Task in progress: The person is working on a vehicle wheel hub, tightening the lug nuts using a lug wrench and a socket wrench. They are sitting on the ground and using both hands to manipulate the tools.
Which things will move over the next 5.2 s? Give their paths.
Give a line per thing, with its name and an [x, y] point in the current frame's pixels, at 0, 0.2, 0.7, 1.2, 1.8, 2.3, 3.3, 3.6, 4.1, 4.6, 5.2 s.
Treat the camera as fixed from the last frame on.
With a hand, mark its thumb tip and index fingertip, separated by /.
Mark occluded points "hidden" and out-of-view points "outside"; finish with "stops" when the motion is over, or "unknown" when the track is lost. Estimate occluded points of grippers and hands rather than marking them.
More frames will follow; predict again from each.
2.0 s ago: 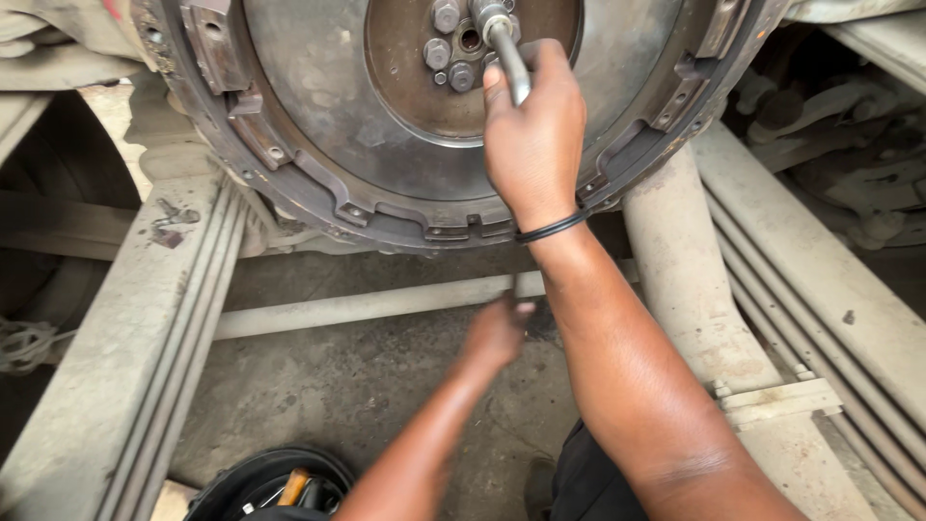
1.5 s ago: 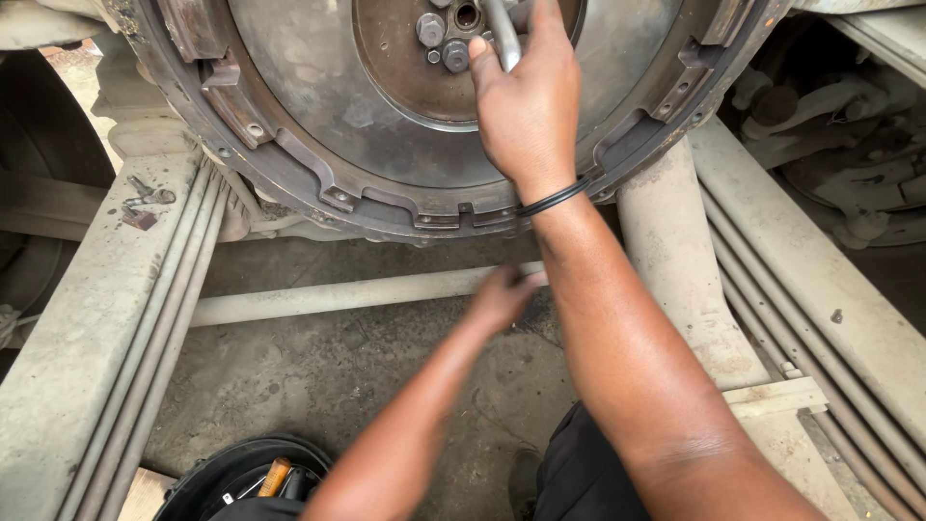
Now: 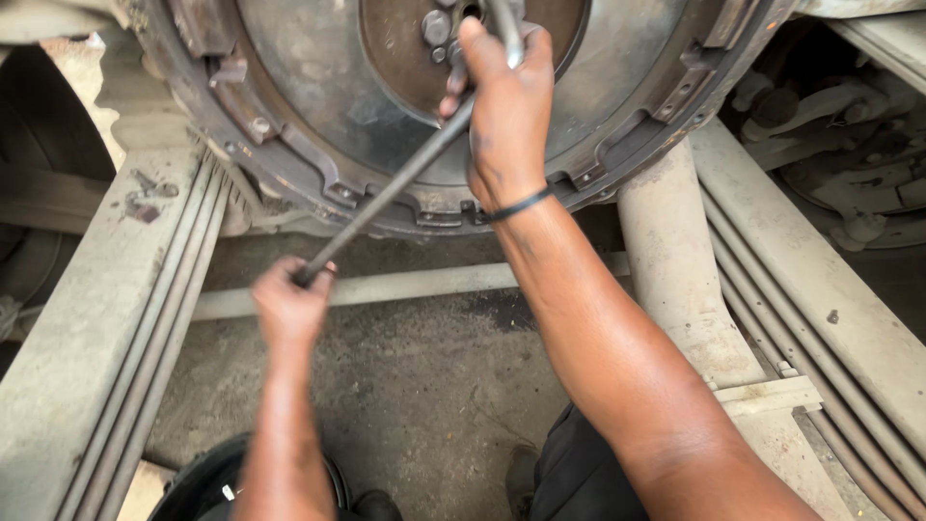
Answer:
L-shaped socket wrench: [427, 153] [441, 171] [524, 147] [533, 158] [488, 173] [539, 183] [472, 191] [531, 188] [528, 177] [466, 199] [545, 166]
left hand: [352, 278]/[341, 279] [356, 269]/[343, 277] [603, 279]/[590, 260] [575, 267]/[564, 286] [497, 282]/[482, 292] [561, 285]/[548, 280] [325, 296]/[312, 294] [539, 313]/[518, 305] [552, 298]/[538, 298] [345, 297]/[329, 295] [567, 291]/[554, 287]
right hand: [481, 27]/[492, 33] [486, 30]/[488, 38] [462, 53]/[500, 17] [471, 52]/[507, 32] [462, 44]/[485, 32] [507, 80]/[530, 68] [557, 62]/[543, 66] [514, 66]/[532, 65] [491, 75]/[526, 57] [529, 81]/[520, 93] [505, 72]/[534, 54]

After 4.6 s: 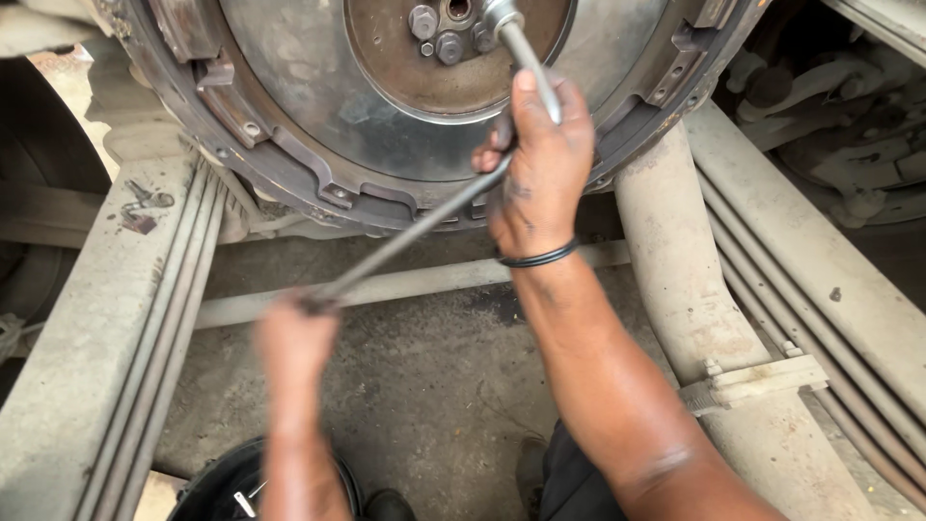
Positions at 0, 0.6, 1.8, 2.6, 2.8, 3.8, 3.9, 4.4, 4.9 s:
L-shaped socket wrench: [463, 198] [541, 163] [535, 169] [522, 193] [528, 174] [518, 187] [536, 187] [494, 188] [477, 180]
left hand: [345, 300]/[329, 299] [567, 288]/[553, 284] [556, 287]/[543, 295] [523, 305]/[510, 293] [573, 278]/[561, 268] [497, 300]/[482, 295] [545, 289]/[530, 285] [451, 296]/[444, 304] [421, 303]/[404, 307]
right hand: [523, 78]/[515, 91] [499, 70]/[527, 51] [500, 70]/[528, 47] [509, 65]/[536, 50] [511, 87]/[532, 52] [517, 69]/[525, 43] [514, 66]/[530, 30] [504, 71]/[519, 50] [501, 68]/[513, 43]

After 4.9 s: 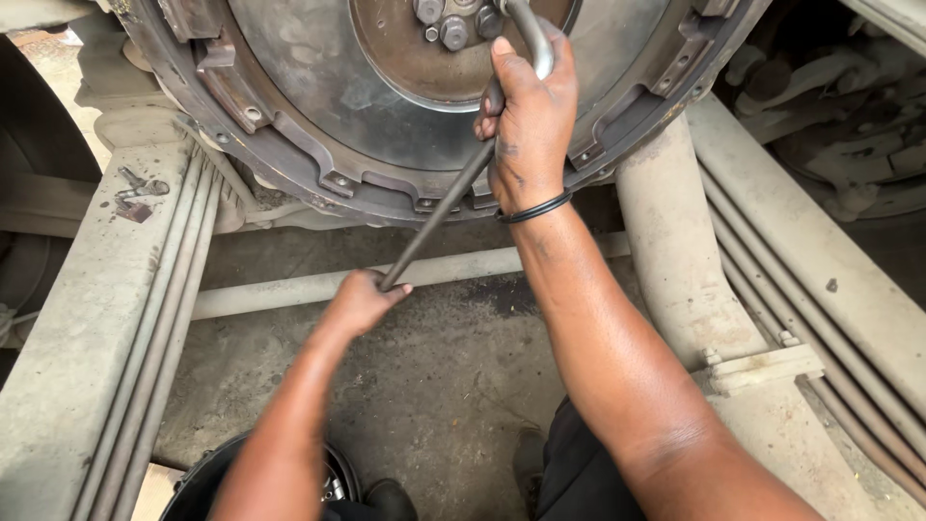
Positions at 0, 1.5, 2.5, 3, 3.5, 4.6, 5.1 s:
L-shaped socket wrench: [477, 164] [518, 175] [516, 171] [522, 177] [531, 179] [413, 265] [387, 319]
left hand: [420, 289]/[403, 292] [512, 284]/[500, 295] [560, 256]/[551, 245] [580, 276]/[569, 246] [562, 283]/[548, 291] outside [251, 316]/[246, 339]
right hand: [502, 46]/[515, 21] [501, 58]/[523, 13] [493, 89]/[521, 45] [486, 101]/[519, 48] [491, 96]/[532, 35] [383, 200]/[387, 210] [331, 261]/[348, 239]

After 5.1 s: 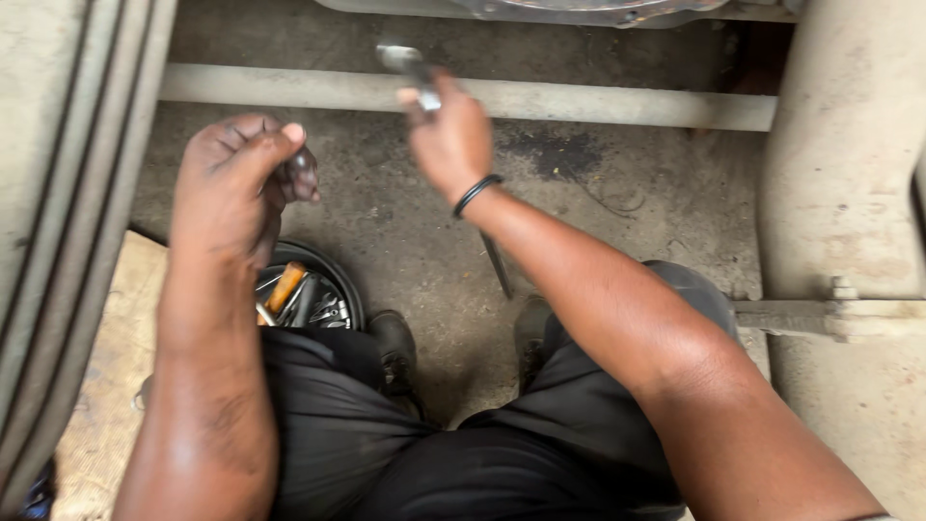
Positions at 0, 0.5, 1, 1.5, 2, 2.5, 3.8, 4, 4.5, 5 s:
L-shaped socket wrench: [456, 174] [490, 166] [492, 154] [485, 139] [482, 145] [457, 174] stops
double-ended ring spanner: hidden hidden hidden [321, 338] [300, 344] [245, 226] [287, 46] [297, 51] [297, 30] [292, 15]
left hand: [296, 124]/[289, 154] [301, 119]/[279, 143] [249, 227]/[234, 237] [297, 330]/[292, 337] [289, 334]/[284, 336] [247, 243]/[236, 233] [322, 14]/[312, 12] [335, 34]/[329, 39] [302, 5]/[308, 9] outside
right hand: [397, 83]/[421, 58] [479, 99]/[509, 92] [473, 96]/[484, 92] [465, 142]/[486, 114] [461, 156]/[476, 114] [387, 184]/[377, 120] [420, 89]/[433, 78] [425, 75]/[439, 70] [436, 52]/[435, 55] [466, 25]/[477, 48]

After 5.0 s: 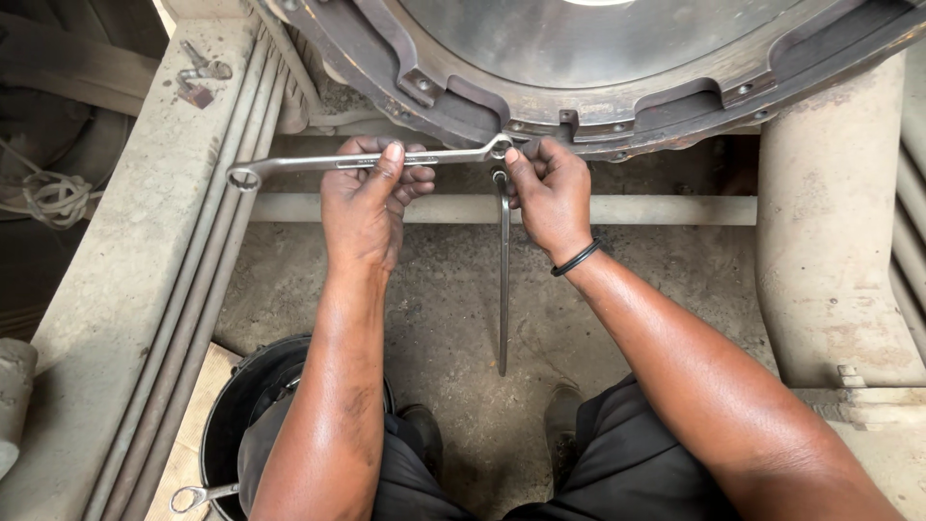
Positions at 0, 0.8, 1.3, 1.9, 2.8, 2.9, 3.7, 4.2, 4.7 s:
double-ended ring spanner: [370, 161] [381, 117] [310, 128] [225, 152] [171, 163] [171, 155] [321, 151] [368, 155] [359, 151]
long silver bolt: [207, 71] [207, 71] [207, 71] [207, 71] [221, 70] [241, 79] [491, 156] [567, 114] [615, 81]
left hand: [397, 147]/[395, 148] [421, 102]/[412, 117] [325, 103]/[337, 126] [207, 122]/[235, 125] [123, 118]/[162, 140] [136, 114]/[173, 135] [333, 124]/[357, 145] [384, 132]/[397, 156] [362, 126]/[385, 143]
right hand: [508, 153]/[517, 169] [510, 159]/[525, 169] [452, 240]/[464, 206] [427, 229]/[434, 238] [247, 99]/[255, 88] [268, 108]/[277, 94] [518, 139]/[508, 145] [593, 101]/[592, 110] [654, 70]/[642, 74]

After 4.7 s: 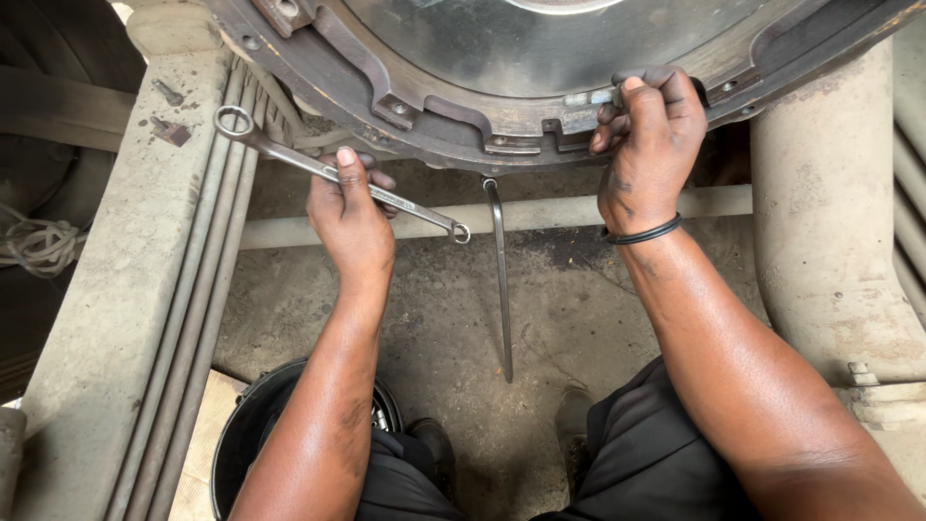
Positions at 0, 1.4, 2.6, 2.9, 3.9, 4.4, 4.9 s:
double-ended ring spanner: [343, 177] [440, 216] [425, 216] [414, 220] [409, 221] [453, 172] [437, 186]
long silver bolt: [598, 97] hidden [450, 259] [448, 261] [449, 260] [472, 236] [472, 234]
short steel bolt: hidden hidden hidden hidden [290, 352] [364, 104] [342, 126]
left hand: [345, 151]/[369, 166] [430, 223]/[409, 192] outside outside [299, 366]/[298, 350] [360, 124]/[364, 104] [320, 137]/[328, 118]
right hand: [638, 79]/[626, 83] [438, 282]/[459, 283] [428, 268]/[443, 265] [420, 274]/[440, 276] [416, 270]/[440, 266] [438, 230]/[451, 236] [441, 234]/[455, 236]

